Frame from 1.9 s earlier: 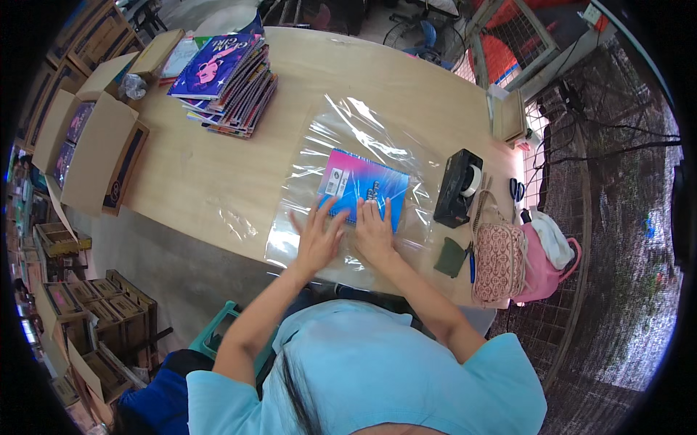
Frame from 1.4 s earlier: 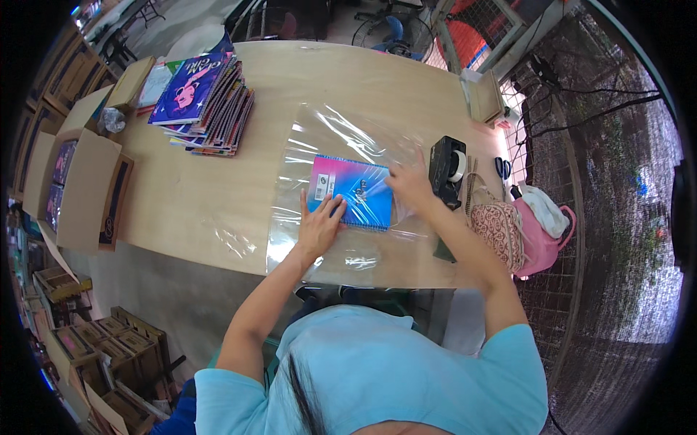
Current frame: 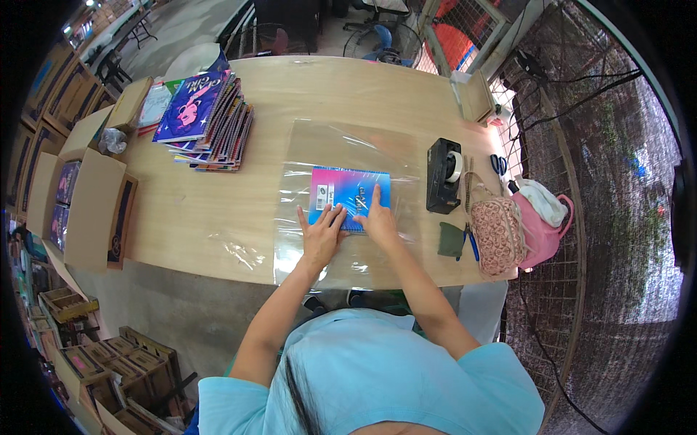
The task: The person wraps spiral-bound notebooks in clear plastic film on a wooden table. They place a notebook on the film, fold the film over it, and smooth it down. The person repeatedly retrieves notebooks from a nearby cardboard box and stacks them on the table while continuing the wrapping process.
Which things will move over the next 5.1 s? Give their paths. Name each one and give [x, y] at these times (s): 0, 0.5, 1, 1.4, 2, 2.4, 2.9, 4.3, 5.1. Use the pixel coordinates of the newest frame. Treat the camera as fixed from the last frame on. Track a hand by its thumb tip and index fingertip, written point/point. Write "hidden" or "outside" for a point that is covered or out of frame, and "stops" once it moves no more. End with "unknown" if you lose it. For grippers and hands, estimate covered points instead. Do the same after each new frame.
bundle of spiral notebooks: [350, 199] [346, 202] [359, 201] [358, 212] [361, 208] [357, 206] [359, 205] [361, 207] [365, 211]
clear plastic film sheet: [348, 202] [344, 204] [360, 201] [358, 211] [363, 207] [360, 208] [360, 208] [363, 212] [365, 211]
left hand: [347, 233]/[347, 212] [308, 247]/[314, 246] [364, 249]/[309, 217] [356, 241]/[317, 212] [325, 246]/[363, 219] [324, 242]/[369, 217] [357, 254]/[367, 214] [348, 258]/[363, 216] [351, 180]/[337, 147]
right hand: [355, 220]/[380, 184] [340, 188]/[352, 151] [373, 210]/[383, 185] [361, 241]/[366, 198] [411, 191]/[404, 187] [365, 202]/[363, 194] [356, 200]/[350, 142] [356, 203]/[361, 139] [393, 212]/[391, 195]

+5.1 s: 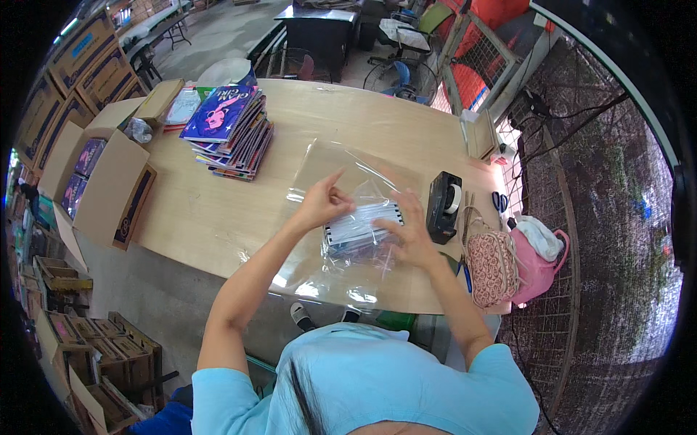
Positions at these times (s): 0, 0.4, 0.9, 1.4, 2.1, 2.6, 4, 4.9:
bundle of spiral notebooks: [364, 227] [364, 228] [366, 228] [363, 227] [362, 222] [368, 218] [364, 229] [347, 233]
clear plastic film sheet: [364, 227] [364, 228] [366, 228] [363, 227] [362, 224] [368, 222] [364, 229] [347, 233]
left hand: [355, 197]/[346, 167] [338, 249]/[333, 215] [353, 243]/[341, 227] [348, 225]/[344, 206] [349, 228]/[356, 196] [356, 232]/[360, 204] [341, 257]/[305, 200] [303, 247]/[332, 229]
right hand: [390, 232]/[389, 215] [403, 238]/[408, 208] [385, 231]/[390, 217] [382, 212]/[378, 197] [366, 246]/[360, 238] [451, 223]/[450, 228] [366, 263]/[372, 241] [379, 270]/[382, 268]

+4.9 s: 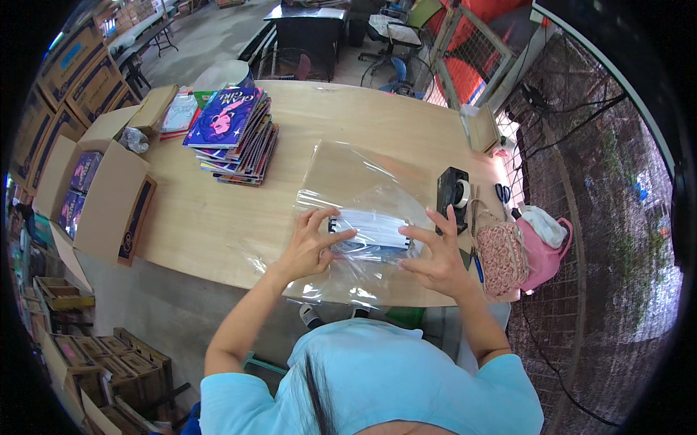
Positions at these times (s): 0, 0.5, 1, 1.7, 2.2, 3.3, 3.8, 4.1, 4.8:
left hand: [324, 250]/[354, 231] [314, 249]/[362, 237] [317, 248]/[370, 248] [326, 256]/[373, 254] [349, 259]/[363, 228] [341, 275]/[359, 246] [341, 276]/[359, 247] [380, 234]/[377, 222] [340, 231]/[353, 203]
right hand: [406, 269]/[409, 266] [431, 234]/[418, 233] [409, 232]/[408, 226] [369, 240]/[374, 233] [360, 237]/[378, 164] [451, 230]/[447, 231] [356, 225]/[366, 164] [403, 225]/[415, 184] [377, 276]/[399, 239]

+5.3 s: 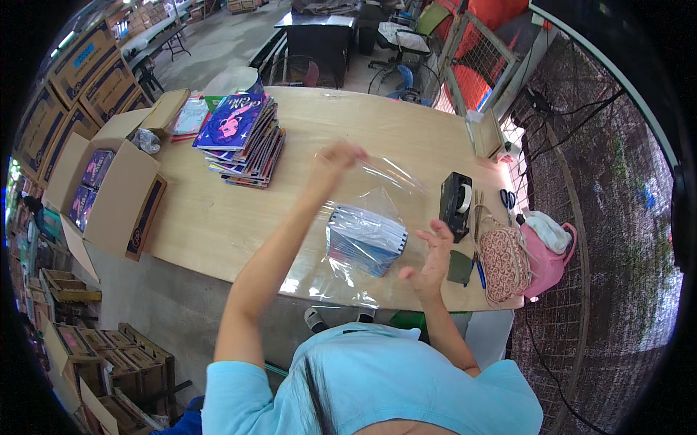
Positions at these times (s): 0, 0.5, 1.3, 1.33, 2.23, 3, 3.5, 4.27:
bundle of spiral notebooks: [366, 238] [366, 234] [365, 227] [366, 228] [375, 230] [374, 234] [377, 252] [70, 148]
clear plastic film sheet: [367, 234] [368, 228] [365, 224] [366, 225] [375, 230] [374, 234] [377, 252] [70, 148]
left hand: [359, 172]/[358, 157] [357, 226]/[342, 225] [349, 228]/[352, 226] [349, 228]/[352, 226] [363, 245]/[369, 213] [364, 245]/[369, 211] [378, 263]/[379, 235] [90, 209]/[84, 203]
right hand: [394, 262]/[417, 234] [383, 231]/[393, 230] [381, 237]/[376, 225] [378, 239]/[373, 230] [463, 224]/[464, 223] [402, 247]/[401, 251] [413, 250]/[394, 257] [80, 140]/[82, 103]

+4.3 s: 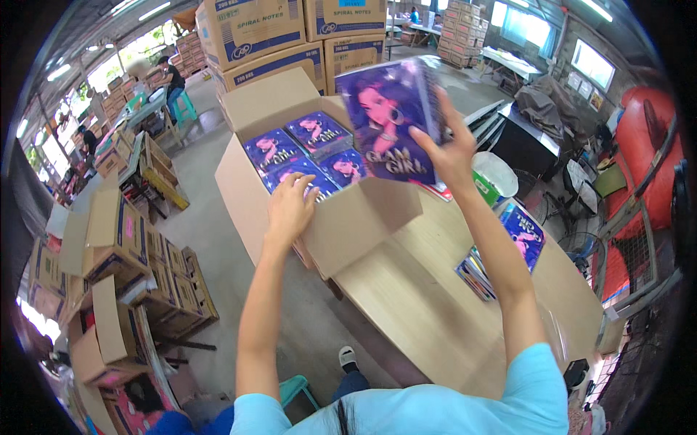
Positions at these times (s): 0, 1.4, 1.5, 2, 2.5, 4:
bundle of spiral notebooks: [390, 122] [362, 158] stops
clear plastic film sheet: [390, 122] [353, 161] [353, 161] [353, 161] [353, 161] hidden
bundle of spiral notebooks: [521, 236] [522, 250] [525, 250] [525, 252] [539, 266] [547, 389]
left hand: [320, 194]/[311, 176] [526, 234]/[506, 222] [530, 234]/[515, 227] [524, 235]/[505, 221] [537, 254]/[526, 234] [537, 398]/[545, 369]
right hand: [413, 131]/[442, 90] [530, 254]/[521, 256] [531, 254]/[522, 254] [533, 256]/[524, 256] [541, 275]/[537, 268] [545, 407]/[571, 384]

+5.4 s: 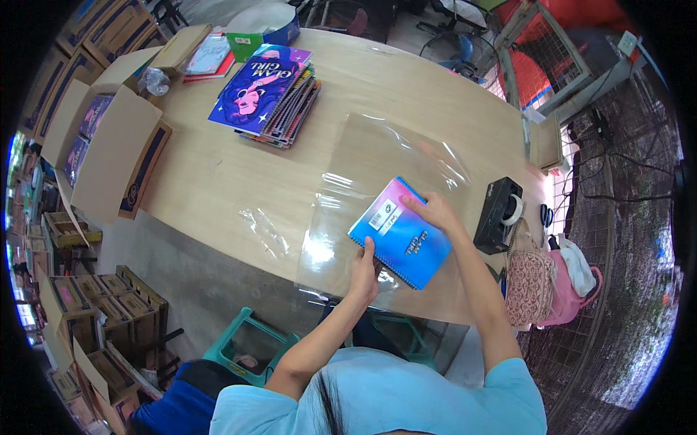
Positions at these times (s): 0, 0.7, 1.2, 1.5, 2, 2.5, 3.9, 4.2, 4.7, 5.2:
bundle of spiral notebooks: [401, 233] [397, 211] stops
clear plastic film sheet: [383, 217] [383, 217] [389, 216] [387, 214] [394, 223] [395, 221] [390, 203] [390, 201] [389, 195] [387, 189]
left hand: [366, 239]/[376, 239] [384, 269]/[377, 258] [367, 268]/[370, 258] [370, 281]/[369, 270] [378, 265]/[366, 257] [384, 266]/[381, 260] [402, 279]/[414, 246] [399, 283]/[414, 253] [400, 276]/[406, 242] [400, 267]/[403, 236]
right hand: [402, 201]/[416, 206] [397, 181]/[412, 168] [389, 284]/[394, 269] [410, 275]/[411, 272] [391, 337]/[398, 322] [410, 285]/[423, 256] [385, 172]/[399, 184] [410, 155]/[415, 159] [419, 151]/[423, 148] [419, 155]/[417, 152]

